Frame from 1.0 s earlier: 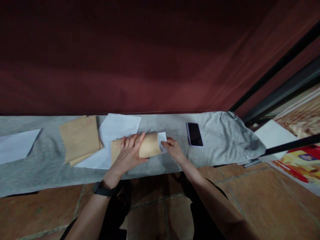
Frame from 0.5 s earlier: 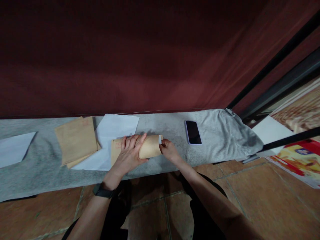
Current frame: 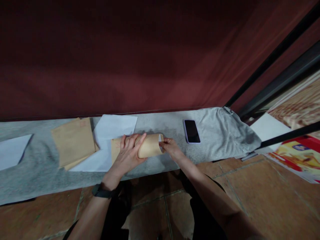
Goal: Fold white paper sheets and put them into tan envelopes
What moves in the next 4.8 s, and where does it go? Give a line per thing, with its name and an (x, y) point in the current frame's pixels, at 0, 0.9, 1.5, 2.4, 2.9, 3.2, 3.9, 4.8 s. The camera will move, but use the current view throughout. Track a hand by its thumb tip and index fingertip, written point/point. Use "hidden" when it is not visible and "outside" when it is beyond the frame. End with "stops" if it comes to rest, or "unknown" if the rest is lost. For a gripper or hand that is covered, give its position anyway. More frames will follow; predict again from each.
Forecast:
tan envelope: (138, 147) (149, 130) (152, 141) (152, 142) (153, 142) (153, 141) (153, 144) (153, 140)
left hand: (146, 156)/(145, 135) (150, 145)/(150, 148) (148, 151)/(148, 148) (159, 137)/(161, 131) (159, 141)/(161, 133) (157, 154)/(159, 145) (149, 162)/(152, 151) (154, 156)/(146, 142)
right hand: (156, 142)/(157, 144) (165, 139)/(164, 139) (172, 141)/(170, 138) (156, 153)/(153, 145) (163, 149)/(156, 151) (162, 159)/(157, 155) (153, 171)/(152, 158) (154, 165)/(159, 150)

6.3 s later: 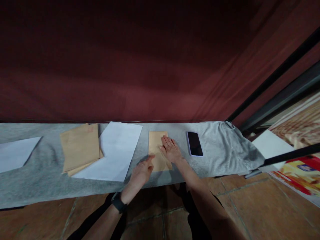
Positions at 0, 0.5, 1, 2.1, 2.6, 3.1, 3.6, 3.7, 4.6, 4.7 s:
tan envelope: (159, 150) (160, 150) (159, 150) (159, 149) (159, 150) (159, 149) (170, 143) (174, 143) (179, 144) (179, 144)
left hand: (150, 167)/(154, 157) (151, 169)/(161, 162) (155, 172)/(164, 164) (168, 149)/(169, 140) (170, 175)/(172, 163) (160, 170)/(156, 158) (162, 168)/(163, 156) (165, 167)/(166, 156) (167, 162)/(167, 153) (155, 157)/(152, 147)
right hand: (161, 147)/(162, 138) (161, 146)/(164, 137) (162, 160)/(161, 148) (167, 169)/(162, 171) (170, 157)/(169, 156) (170, 154)/(171, 157) (182, 148)/(180, 144) (186, 149)/(184, 146) (174, 152)/(172, 151) (168, 154)/(167, 149)

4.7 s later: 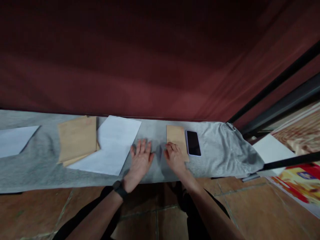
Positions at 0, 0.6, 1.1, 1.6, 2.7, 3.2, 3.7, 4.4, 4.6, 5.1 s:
white paper sheet: (111, 145) (109, 144) (109, 143) (108, 143) (147, 151) (148, 151) (147, 151) (150, 151) (149, 150) (147, 152)
left hand: (152, 153)/(150, 144) (126, 150)/(124, 146) (127, 146)/(122, 146) (122, 148)/(123, 147) (150, 157)/(147, 146) (145, 155)/(143, 144) (137, 151)/(134, 143) (133, 150)/(132, 140) (132, 148)/(133, 138) (117, 143)/(119, 136)
right hand: (165, 152)/(164, 147) (162, 154)/(161, 146) (165, 153)/(163, 146) (165, 153)/(163, 146) (168, 143)/(168, 135) (150, 153)/(151, 144) (152, 157)/(155, 146) (169, 147)/(168, 140) (171, 146)/(170, 139) (164, 146)/(163, 140)

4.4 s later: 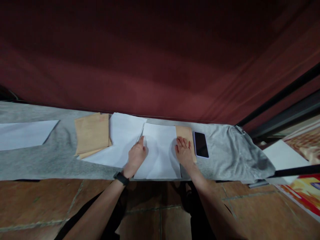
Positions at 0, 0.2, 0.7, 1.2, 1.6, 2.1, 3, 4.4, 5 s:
white paper sheet: (158, 149) (158, 149) (156, 150) (157, 150) (157, 150) (157, 150) (156, 148) (151, 148) (151, 147)
stack of white paper: (120, 141) (120, 141) (120, 140) (120, 140) (119, 138) (109, 135) (113, 136) stops
stack of tan envelopes: (93, 135) (93, 135) (93, 135) (93, 135) (92, 134) (81, 134) (85, 134) stops
left hand: (143, 148)/(142, 138) (142, 146)/(143, 136) (128, 140)/(129, 133) (137, 146)/(138, 136) (129, 143)/(126, 135) (119, 138)/(111, 134) (147, 147)/(143, 138) (149, 145)/(151, 138) (145, 145)/(141, 136)
right hand: (177, 147)/(176, 140) (179, 146)/(177, 139) (172, 146)/(170, 139) (169, 146)/(167, 140) (167, 147)/(164, 142) (167, 147)/(163, 142) (158, 156)/(161, 145) (153, 144)/(153, 137) (157, 144)/(163, 136)

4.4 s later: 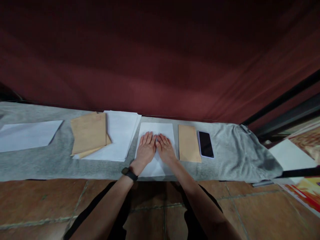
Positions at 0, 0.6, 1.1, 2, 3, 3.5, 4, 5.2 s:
left hand: (154, 145)/(155, 137) (149, 144)/(145, 135) (152, 168)/(150, 153) (140, 162)/(138, 166) (140, 145)/(137, 134) (146, 145)/(145, 136) (154, 145)/(154, 135) (159, 156)/(161, 144)
right hand: (157, 143)/(157, 137) (161, 143)/(167, 135) (163, 162)/(166, 150) (173, 165)/(166, 159) (172, 146)/(175, 136) (166, 145)/(167, 136) (155, 140)/(156, 135) (156, 151)/(159, 142)

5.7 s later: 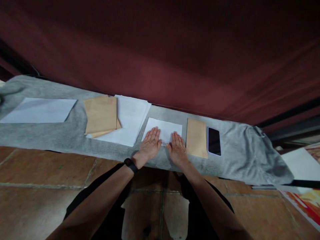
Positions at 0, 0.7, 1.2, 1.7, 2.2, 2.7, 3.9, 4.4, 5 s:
left hand: (159, 141)/(159, 131) (165, 132)/(166, 124) (158, 130)/(153, 121) (149, 131)/(147, 122) (159, 133)/(161, 125) (160, 133)/(157, 124) (155, 137)/(150, 127) (164, 133)/(167, 125) (152, 132)/(149, 123)
right hand: (167, 145)/(172, 134) (166, 130)/(168, 125) (169, 134)/(177, 127) (160, 142)/(163, 133) (166, 136)/(168, 129) (169, 135)/(175, 127) (171, 142)/(177, 133) (166, 131)/(168, 125) (171, 134)/(177, 127)

